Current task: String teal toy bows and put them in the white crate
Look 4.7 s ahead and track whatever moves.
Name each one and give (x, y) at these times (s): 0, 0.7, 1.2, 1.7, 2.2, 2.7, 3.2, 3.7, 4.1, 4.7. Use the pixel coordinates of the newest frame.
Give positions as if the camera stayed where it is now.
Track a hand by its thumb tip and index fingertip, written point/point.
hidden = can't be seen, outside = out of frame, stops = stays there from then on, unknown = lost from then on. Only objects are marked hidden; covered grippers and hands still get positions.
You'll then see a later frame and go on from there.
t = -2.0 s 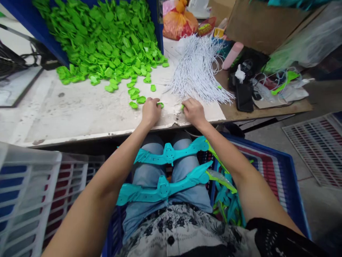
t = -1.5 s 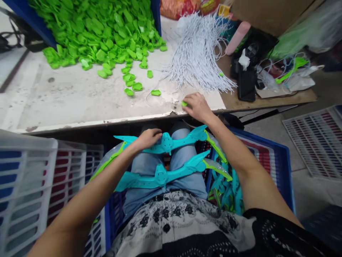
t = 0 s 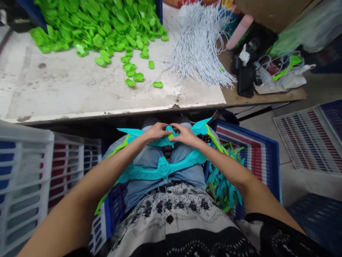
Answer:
teal toy bow: (164, 168) (164, 168) (174, 159) (173, 162) (173, 161) (174, 161) (165, 166) stops
green plastic cap: (158, 84) (182, 96) (192, 101) (174, 160) (174, 161) hidden hidden hidden hidden hidden
green plastic cap: (138, 77) (138, 77) (138, 77) (138, 77) (138, 77) (138, 77) (138, 77) (138, 77) (138, 77) (177, 95)
left hand: (173, 132)/(172, 132) (164, 166)/(163, 161) (177, 154)/(172, 157) (177, 151)/(173, 155) (177, 157)/(169, 158) (177, 165)/(176, 158) (166, 182)/(172, 176) (177, 140)/(172, 127) stops
right hand: (170, 139)/(169, 126) (182, 93)/(184, 96) (188, 108)/(187, 103) (175, 168)/(172, 163) (173, 163)/(174, 151) (179, 142)/(177, 131) (182, 139)/(176, 132) (184, 99)/(181, 98) (140, 76)/(137, 75) (181, 96)/(174, 93)

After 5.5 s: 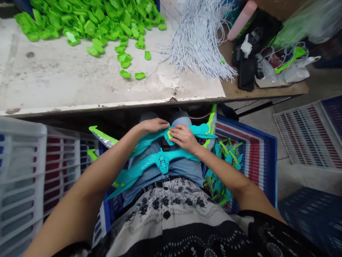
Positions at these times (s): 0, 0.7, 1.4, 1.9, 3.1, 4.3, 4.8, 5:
teal toy bow: (162, 161) (162, 161) (162, 161) (162, 160) (177, 163) stops
green plastic cap: (140, 76) (140, 76) (140, 76) (148, 74) (183, 122) (176, 164) stops
left hand: (170, 127)/(170, 127) (171, 134)/(169, 125) (173, 134)/(170, 123) (166, 162)/(162, 148) (177, 158)/(176, 159) stops
right hand: (170, 140)/(168, 136) (168, 141)/(169, 125) (163, 116)/(163, 114) (150, 77)/(149, 73) (184, 127)/(181, 122) (179, 171)/(175, 170) (178, 170)/(174, 165) (177, 168)/(174, 164)

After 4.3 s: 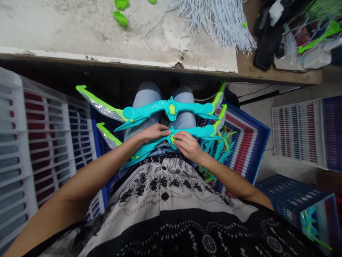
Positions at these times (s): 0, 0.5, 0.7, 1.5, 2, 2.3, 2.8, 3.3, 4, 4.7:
teal toy bow: (172, 109) (172, 109) (172, 109) (172, 109) (171, 109) (166, 113) (164, 110) stops
teal toy bow: (173, 137) (172, 138) (173, 138) (173, 139) (172, 137) (167, 134) (165, 130) (165, 130) (161, 132) (152, 130)
green plastic cap: hidden hidden hidden hidden hidden (167, 133) (165, 129) (165, 129) (163, 130) (153, 129)
white string: hidden hidden hidden hidden hidden hidden hidden (183, 46) (230, 100) (216, 87)
left hand: (173, 133)/(172, 133) (172, 133)/(173, 133) (172, 133)/(173, 133) (169, 141)/(170, 129) (166, 142)/(164, 136) (162, 142)/(161, 135) (156, 97)/(155, 96) (165, 39)/(161, 46) (221, 130)/(215, 132) (214, 142)/(217, 142)
right hand: (175, 145)/(172, 144) (175, 144)/(170, 140) (174, 143)/(171, 140) (174, 148)/(174, 131) (181, 111)/(175, 100) (175, 115)/(174, 113) (223, 20)/(226, 23) (203, 48)/(199, 53) (232, 128)/(230, 130) (224, 143)/(221, 142)

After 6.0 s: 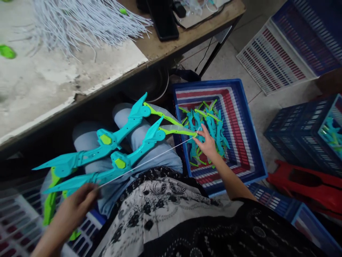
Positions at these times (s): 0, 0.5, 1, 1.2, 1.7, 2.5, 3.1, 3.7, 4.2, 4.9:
teal toy bow: (106, 142) (106, 142) (106, 142) (106, 142) (107, 142) (107, 140) (98, 138) (104, 139) (120, 132) (108, 135)
green plastic cap: (106, 139) (106, 139) (106, 139) (106, 139) (107, 139) (106, 138) (97, 135) (104, 136) (119, 130) hidden
green plastic cap: (120, 163) (122, 164) (123, 165) hidden hidden hidden (128, 163) stops
white string: (147, 161) (147, 166) (147, 171) stops
white string: hidden hidden hidden (105, 55) (144, 94) (131, 91) (176, 97) (165, 124) (153, 131) (132, 142)
right hand: (194, 138)/(200, 124) (177, 121)/(175, 118) unknown

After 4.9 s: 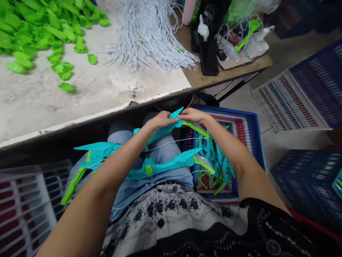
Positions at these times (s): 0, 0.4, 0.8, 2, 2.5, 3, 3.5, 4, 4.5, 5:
teal toy bow: (140, 138) (140, 136) (140, 139) (139, 142) (130, 144) (130, 144) (138, 139) (124, 139) (124, 139) (111, 148)
white string: (152, 149) (152, 149) (152, 149) hidden (164, 149) (163, 153) (148, 162) (114, 168) (112, 166) (124, 171)
right hand: (177, 117)/(181, 121) (181, 124)/(181, 124) (182, 131)/(184, 129) (139, 149)/(129, 140) (119, 158)/(122, 157) (125, 163)/(131, 164) (119, 150)/(106, 139) (120, 147)/(113, 136) (120, 147)/(113, 137) (123, 147)/(114, 135)

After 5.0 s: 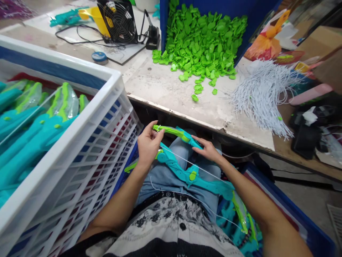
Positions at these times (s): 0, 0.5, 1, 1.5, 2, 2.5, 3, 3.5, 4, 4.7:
teal toy bow: (200, 146) (198, 148) (195, 151) (205, 156) (210, 157) (207, 159) (210, 162) (212, 160) (214, 159) (213, 156)
white string: (197, 166) (193, 167) (186, 166) (187, 159) (208, 173) (214, 177) (214, 175) (215, 180) (197, 177) (193, 168)
left hand: (164, 129)/(160, 122) (159, 136)/(156, 125) (159, 136)/(159, 130) (156, 133)/(158, 131) (153, 126)/(153, 125) (150, 130)/(149, 130) (150, 130)/(151, 128) (153, 139)/(153, 140) (164, 145)/(162, 144) (150, 134)/(148, 133)
right hand: (193, 148)/(191, 136) (193, 150)/(190, 137) (165, 132)/(160, 125) (171, 101)/(173, 105) (151, 138)/(151, 139) (151, 128)/(145, 126) (152, 129)/(147, 127) (167, 129)/(165, 133) (182, 127)/(181, 133) (188, 140)/(189, 134)

